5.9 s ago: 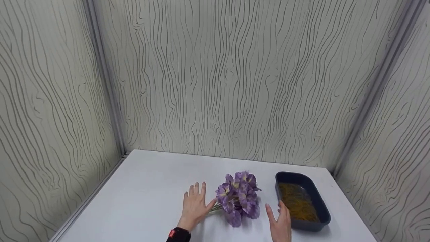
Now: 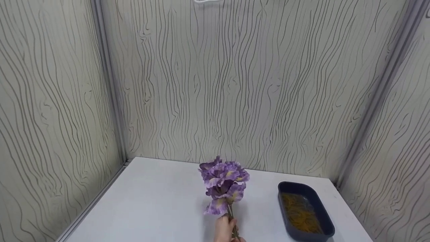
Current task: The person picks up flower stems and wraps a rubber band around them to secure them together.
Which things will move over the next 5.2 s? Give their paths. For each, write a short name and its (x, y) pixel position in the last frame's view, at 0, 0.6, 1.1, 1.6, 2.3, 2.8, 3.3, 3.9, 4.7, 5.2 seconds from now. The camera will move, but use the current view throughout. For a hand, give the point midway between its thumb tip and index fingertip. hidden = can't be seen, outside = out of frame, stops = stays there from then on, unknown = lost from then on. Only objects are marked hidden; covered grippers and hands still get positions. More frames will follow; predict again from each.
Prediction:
bunch of purple flowers: (224, 190) (215, 195) (207, 199) (199, 208) (191, 211) (185, 212) (176, 212) stops
left hand: (241, 227) (239, 227) (239, 230) (237, 240) (230, 239) (224, 239) (216, 239) (213, 240) (214, 239) (216, 235)

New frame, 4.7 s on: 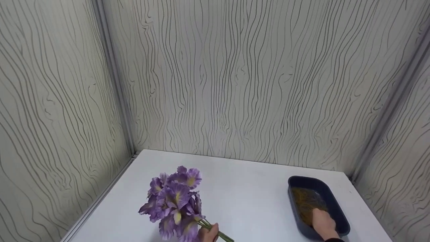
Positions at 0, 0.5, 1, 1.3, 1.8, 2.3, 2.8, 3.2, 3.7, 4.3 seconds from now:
bunch of purple flowers: (180, 208) (182, 205) (184, 198) (181, 191) (174, 185) (176, 182) (179, 180) (183, 181) (184, 182) (190, 182)
yellow rubber band: hidden (312, 203) (307, 198) (297, 192) (280, 194) (271, 194) (269, 191) (264, 193) (255, 191) (230, 191)
left hand: (221, 236) (223, 232) (227, 221) (226, 213) (224, 197) (228, 196) (232, 199) (236, 203) (236, 204) (244, 208)

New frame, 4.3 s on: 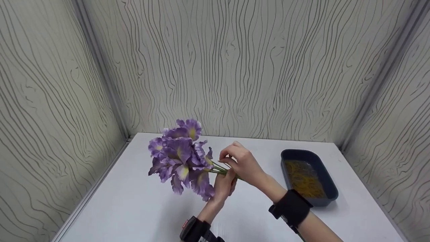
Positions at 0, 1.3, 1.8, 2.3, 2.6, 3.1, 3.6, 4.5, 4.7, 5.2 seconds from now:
bunch of purple flowers: (185, 161) (197, 161) (190, 160) (184, 164) (175, 167) (172, 165) (180, 160) (186, 160) (189, 161) (192, 163)
yellow rubber band: (226, 167) (248, 176) (241, 180) (238, 179) (229, 180) (228, 179) (242, 171) (247, 170) (248, 172) (248, 175)
left hand: (239, 181) (245, 190) (240, 183) (235, 180) (226, 176) (220, 174) (226, 175) (230, 182) (232, 186) (232, 193)
right hand: (226, 165) (249, 168) (244, 182) (240, 193) (234, 201) (236, 197) (254, 178) (265, 167) (263, 167) (265, 163)

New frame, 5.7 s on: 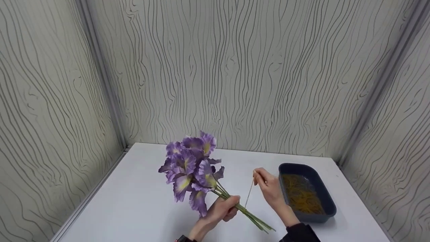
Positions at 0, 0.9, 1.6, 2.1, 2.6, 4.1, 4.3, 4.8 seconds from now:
bunch of purple flowers: (197, 177) (189, 176) (176, 178) (169, 180) (176, 176) (196, 177) (196, 177) (202, 180)
yellow rubber band: (249, 194) (243, 195) (235, 191) (232, 192) (237, 193) (250, 196) (251, 197) (254, 200)
left hand: (239, 210) (239, 198) (229, 188) (222, 187) (223, 192) (236, 214) (238, 216) (245, 216)
right hand: (259, 181) (246, 195) (242, 210) (245, 212) (252, 204) (264, 180) (264, 180) (261, 184)

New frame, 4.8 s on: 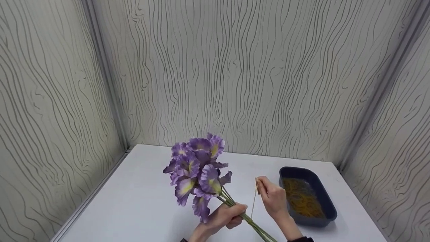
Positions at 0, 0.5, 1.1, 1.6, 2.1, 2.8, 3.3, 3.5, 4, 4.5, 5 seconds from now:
bunch of purple flowers: (203, 182) (200, 179) (190, 181) (181, 182) (170, 188) (174, 185) (188, 176) (191, 174) (195, 175) (194, 177) (175, 182)
yellow rubber band: (254, 202) (254, 204) (249, 200) (243, 193) (235, 192) (232, 194) (241, 194) (243, 196) (245, 203) (245, 205) (235, 192)
left hand: (245, 218) (247, 211) (241, 202) (235, 196) (225, 191) (222, 192) (226, 201) (228, 206) (233, 214) (240, 208) (230, 193)
right hand: (262, 187) (258, 191) (252, 197) (249, 205) (244, 210) (247, 207) (255, 193) (257, 190) (255, 191) (249, 198) (237, 209)

